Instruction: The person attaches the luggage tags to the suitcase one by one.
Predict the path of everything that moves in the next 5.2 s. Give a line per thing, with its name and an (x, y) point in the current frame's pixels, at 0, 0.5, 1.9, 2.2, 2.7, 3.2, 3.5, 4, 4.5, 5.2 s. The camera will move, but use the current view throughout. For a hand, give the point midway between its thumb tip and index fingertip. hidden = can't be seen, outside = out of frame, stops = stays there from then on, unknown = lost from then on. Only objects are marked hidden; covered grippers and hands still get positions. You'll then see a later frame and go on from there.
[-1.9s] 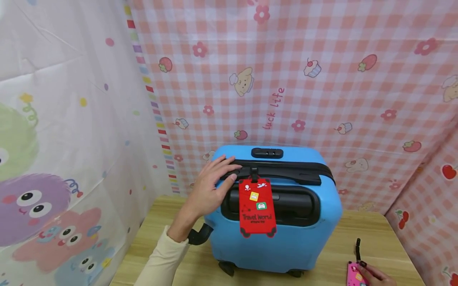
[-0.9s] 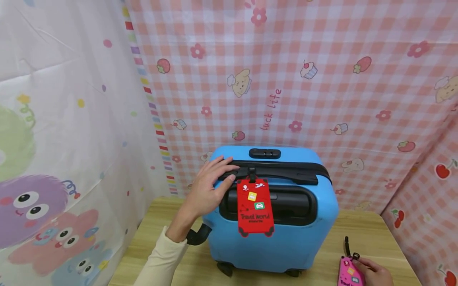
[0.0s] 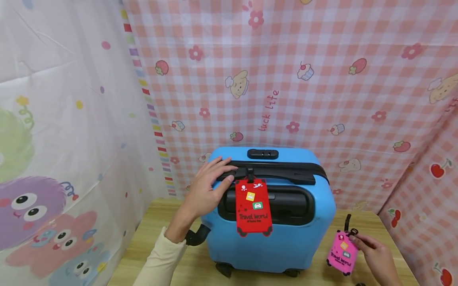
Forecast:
pink luggage tag: (343, 253) (343, 242) (351, 217) (355, 218) (347, 221) (336, 237) (328, 243) (322, 234) (311, 225) (302, 215)
right hand: (346, 229) (347, 220) (357, 194) (359, 191) (347, 192) (328, 201) (319, 206) (309, 197) (301, 190) (292, 182)

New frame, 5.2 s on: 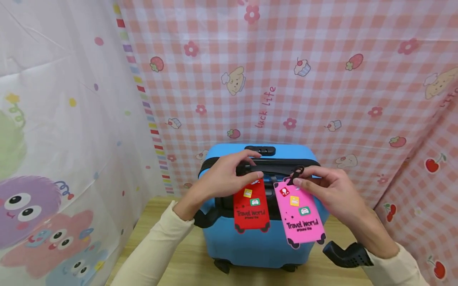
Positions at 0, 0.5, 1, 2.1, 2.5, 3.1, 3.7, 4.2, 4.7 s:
pink luggage tag: (299, 211) (293, 202) (293, 204) (294, 204) (293, 205) (283, 205) stops
left hand: (259, 165) (267, 170) (269, 171) (273, 170) (273, 170) (270, 161) (272, 161) stops
right hand: (289, 178) (282, 172) (283, 173) (285, 174) (284, 174) (282, 180) (278, 176) (273, 171) (276, 167)

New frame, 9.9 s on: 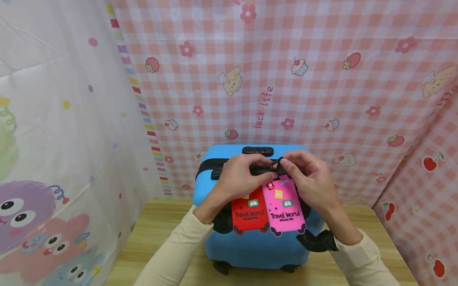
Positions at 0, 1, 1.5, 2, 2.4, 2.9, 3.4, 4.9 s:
right hand: (278, 162) (274, 165) (274, 166) (272, 167) (272, 167) (273, 169) stops

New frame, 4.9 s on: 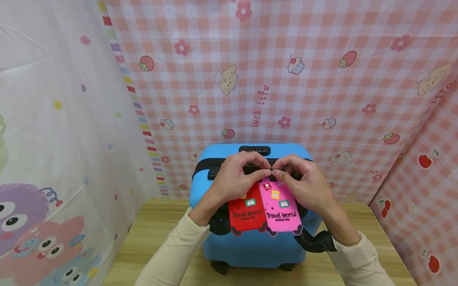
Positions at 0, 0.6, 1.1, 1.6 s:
left hand: (267, 170) (267, 169) (259, 163) (233, 159)
right hand: (270, 170) (271, 169) (273, 166) (294, 168)

